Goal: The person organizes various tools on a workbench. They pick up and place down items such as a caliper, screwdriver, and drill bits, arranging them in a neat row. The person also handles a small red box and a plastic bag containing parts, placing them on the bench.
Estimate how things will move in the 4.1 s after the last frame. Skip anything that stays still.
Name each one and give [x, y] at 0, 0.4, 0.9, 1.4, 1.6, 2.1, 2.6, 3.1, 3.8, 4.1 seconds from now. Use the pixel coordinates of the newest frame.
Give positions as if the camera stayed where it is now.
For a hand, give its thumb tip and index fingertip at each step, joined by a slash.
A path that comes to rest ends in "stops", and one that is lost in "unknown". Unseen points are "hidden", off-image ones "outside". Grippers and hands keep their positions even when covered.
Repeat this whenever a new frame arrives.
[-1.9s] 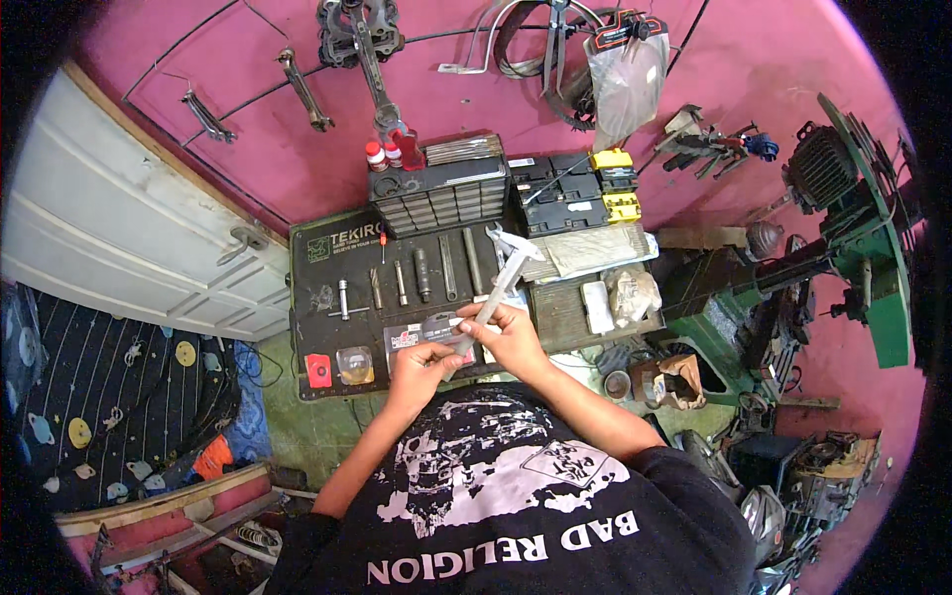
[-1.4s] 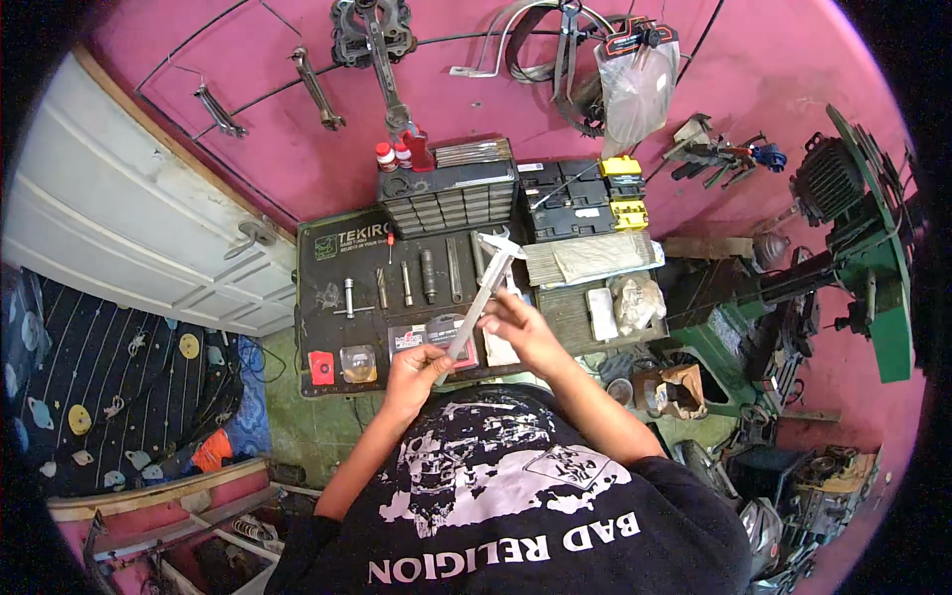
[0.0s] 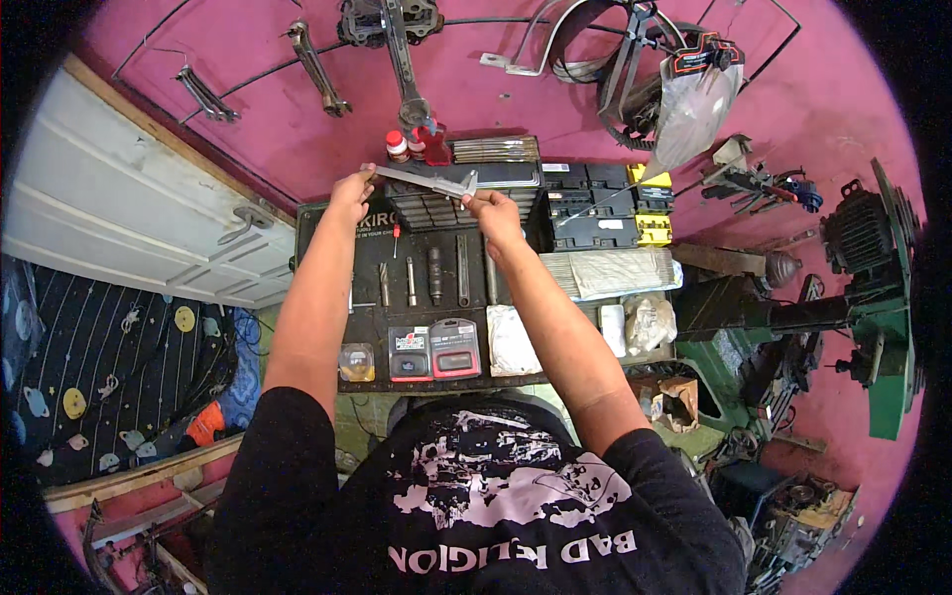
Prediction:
thin metal rod: hidden hidden hidden hidden hidden [446, 314] [442, 313] [450, 354] [473, 159] [474, 162]
left hand: [372, 163]/[371, 171] [382, 165]/[380, 171] [376, 163]/[372, 172] [385, 310]/[382, 305] [398, 352]/[392, 352] [411, 324]/[417, 309] [411, 324]/[410, 318] [406, 353]/[404, 369] [417, 172]/[416, 167] [418, 169]/[416, 165]
right hand: [461, 197]/[464, 198] [469, 196]/[473, 197] [472, 199]/[476, 203] [462, 336]/[465, 340] [465, 339]/[471, 340] [481, 308]/[482, 305] [482, 313]/[483, 306] [497, 346]/[504, 353] [542, 155]/[542, 156] [537, 156]/[537, 157]

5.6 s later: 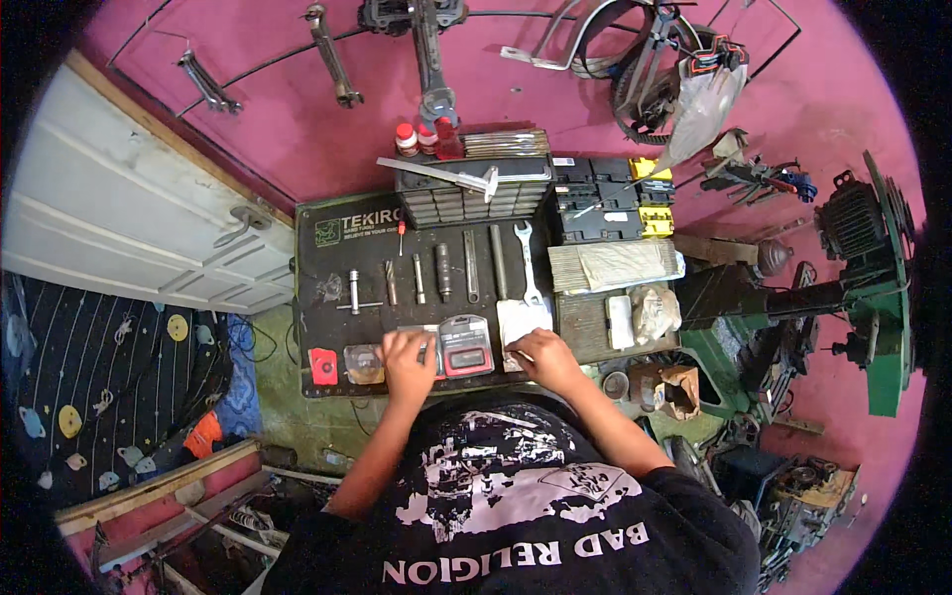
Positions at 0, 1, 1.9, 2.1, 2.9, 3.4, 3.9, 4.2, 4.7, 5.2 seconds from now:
screwdriver with dark blue and orange handle: [400, 228] [400, 228] [378, 237] [358, 280] [314, 318] [319, 337] [312, 361] [310, 366] [312, 376] [314, 378]
left hand: [432, 341]/[430, 336] [391, 336]/[386, 334] [378, 243]/[380, 233] [344, 293]/[342, 282] [240, 313]/[261, 335] [252, 330]/[277, 345] [272, 355]/[279, 372] [268, 359]/[279, 375] [284, 383]/[280, 374] [289, 391]/[283, 370]
right hand: [517, 357]/[511, 349] [457, 315]/[462, 312] [394, 243]/[398, 242] [383, 276]/[392, 276] [378, 316]/[386, 322] [378, 339]/[382, 334] [339, 363]/[341, 358] [337, 366]/[338, 362] [337, 382]/[338, 372] [339, 386]/[331, 371]

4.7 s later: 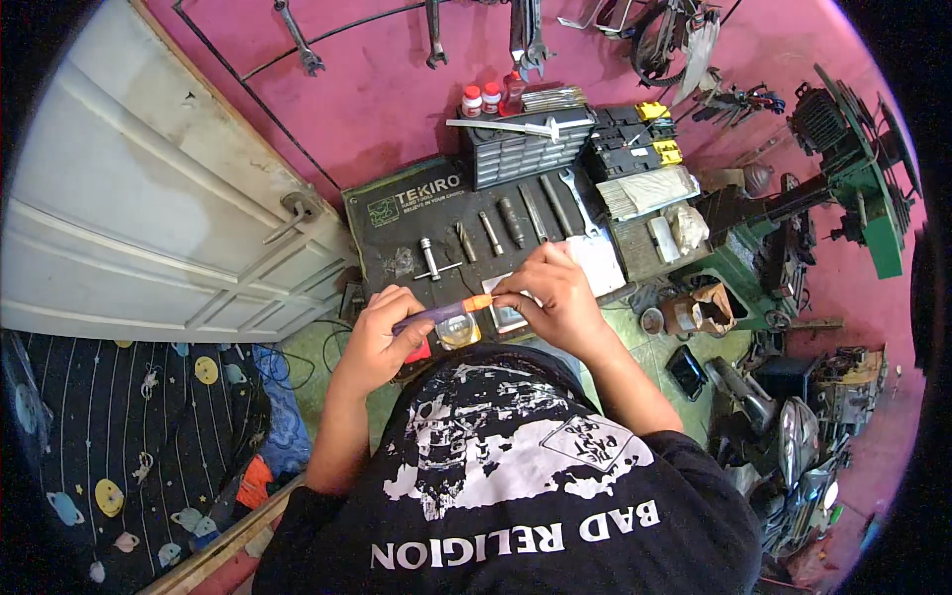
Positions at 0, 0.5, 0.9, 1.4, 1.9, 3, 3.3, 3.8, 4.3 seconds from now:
screwdriver with dark blue and orange handle: [470, 305] [469, 309] [469, 307] [505, 295] [566, 263] [623, 244] [620, 246] [613, 272] [603, 276]
left hand: [434, 325]/[420, 322] [440, 334]/[428, 314] [445, 328]/[434, 311] [463, 293]/[477, 321] [535, 285]/[544, 299] [600, 276]/[601, 273] [605, 287]/[598, 288] [577, 300]/[567, 287] [574, 272]/[566, 269]
right hand: [501, 302]/[503, 288] [497, 311]/[488, 296] [488, 315]/[483, 298] [536, 285]/[534, 278] [578, 248]/[576, 255] [617, 267]/[605, 252] [618, 258]/[607, 251] [624, 249]/[611, 241] [604, 291]/[592, 279]

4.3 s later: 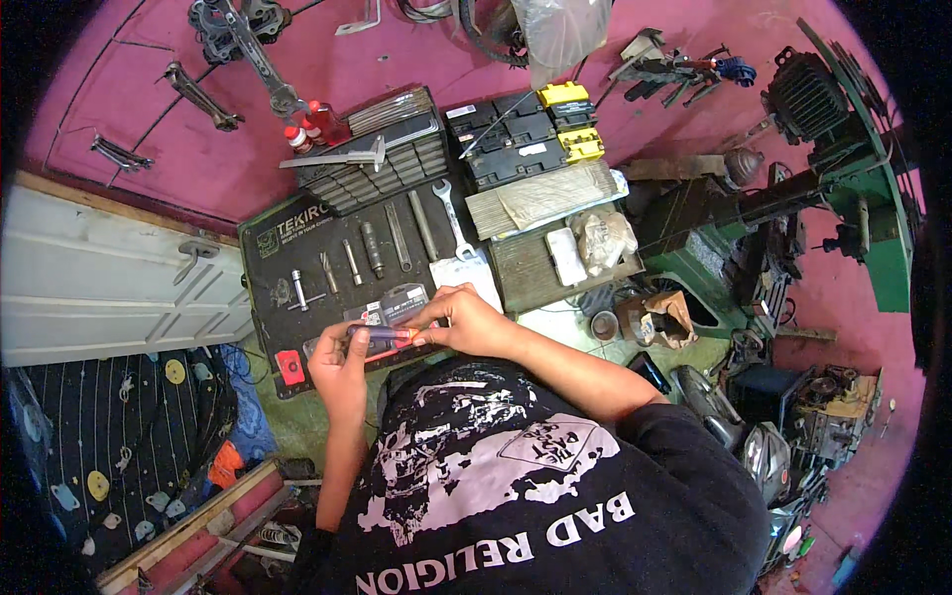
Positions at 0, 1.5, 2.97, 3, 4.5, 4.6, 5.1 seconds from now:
screwdriver with dark blue and orange handle: [399, 335] [427, 328] [383, 302] [387, 297] [390, 248] stops
left hand: [363, 331]/[360, 326] [384, 329]/[377, 328] [393, 343]/[402, 341] [398, 338]/[405, 335] [411, 287]/[410, 278] stops
right hand: [417, 345]/[405, 330] [448, 335]/[445, 327] [389, 319]/[385, 306] [393, 313]/[390, 299] [394, 258]/[412, 248] [394, 258]/[411, 249] [400, 251]/[413, 245]

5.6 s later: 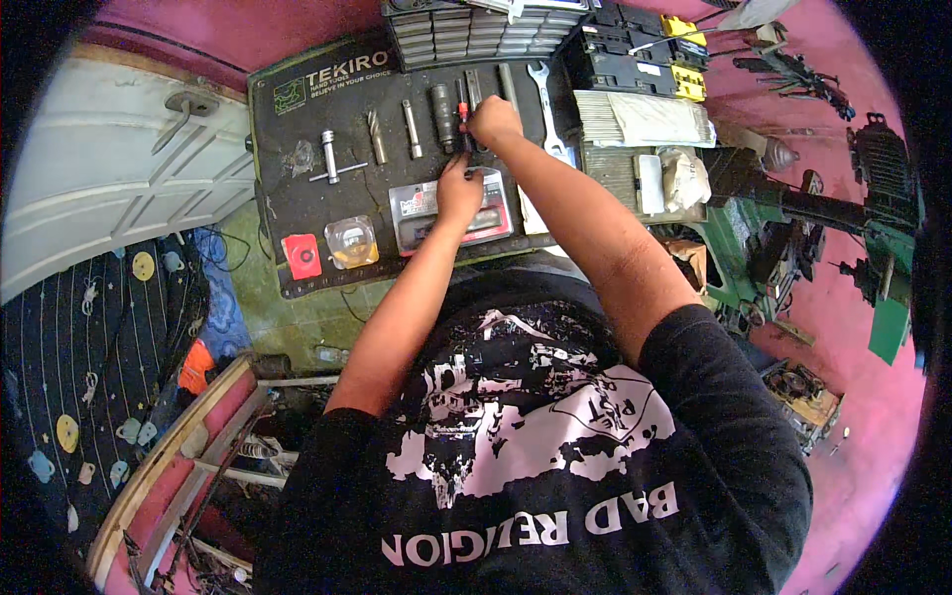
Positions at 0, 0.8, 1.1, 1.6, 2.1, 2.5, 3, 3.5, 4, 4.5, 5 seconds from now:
T-handle tap wrench: [330, 158] [330, 158] [330, 158] [330, 158] [330, 158] [330, 158] [339, 167] [345, 195] [327, 187] stops
small clear plastic bag of metal parts: [300, 158] [300, 158] [300, 158] [300, 158] [300, 158] [300, 158] [300, 158] [307, 156] [280, 196] [202, 278] [185, 299]
left hand: [478, 170]/[466, 150] [478, 171]/[467, 152] [477, 172]/[467, 153] [424, 153]/[420, 145] [367, 221]/[362, 209] [336, 190]/[328, 167] [334, 187]/[338, 179] [319, 172]/[311, 156] [296, 202]/[306, 214] [204, 266]/[241, 265] [200, 284]/[225, 284]
right hand: [461, 129]/[483, 119] [471, 119]/[477, 118] [471, 122]/[477, 120] [466, 138]/[484, 134] [484, 206]/[490, 183] [365, 184]/[361, 158] [362, 182]/[366, 177] [347, 173]/[352, 166] [301, 196]/[305, 182] [260, 247]/[262, 243] [247, 279]/[247, 265]

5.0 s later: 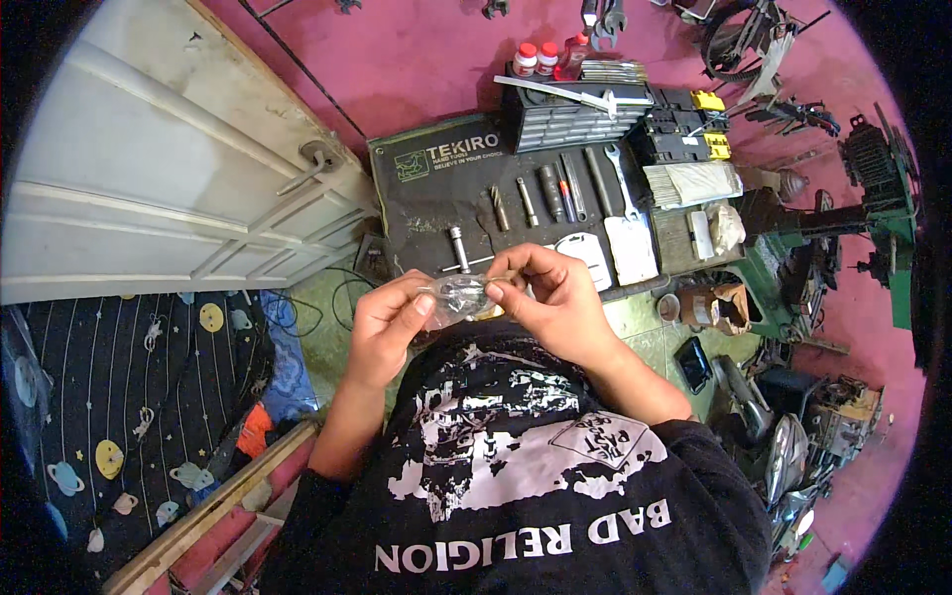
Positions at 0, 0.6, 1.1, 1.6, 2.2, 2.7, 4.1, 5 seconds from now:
T-handle tap wrench: [460, 250] [460, 250] [460, 250] [460, 250] [460, 250] [460, 250] [459, 251] [434, 225]
small clear plastic bag of metal parts: [461, 295] [469, 301] [507, 264] [574, 218] [600, 191] [566, 187] hidden [437, 307]
left hand: [429, 297]/[446, 302] [446, 306]/[448, 297] [477, 268]/[475, 268] [544, 216]/[544, 210] [580, 195]/[583, 190] [563, 193]/[562, 189] [457, 276]/[452, 274] [432, 247]/[433, 242]
right hand: [487, 293]/[486, 282] [484, 299]/[475, 283] [534, 254]/[537, 248] [592, 216]/[588, 200] [617, 198]/[614, 185] [582, 195]/[574, 182] [479, 263]/[478, 257] [457, 238]/[454, 238]

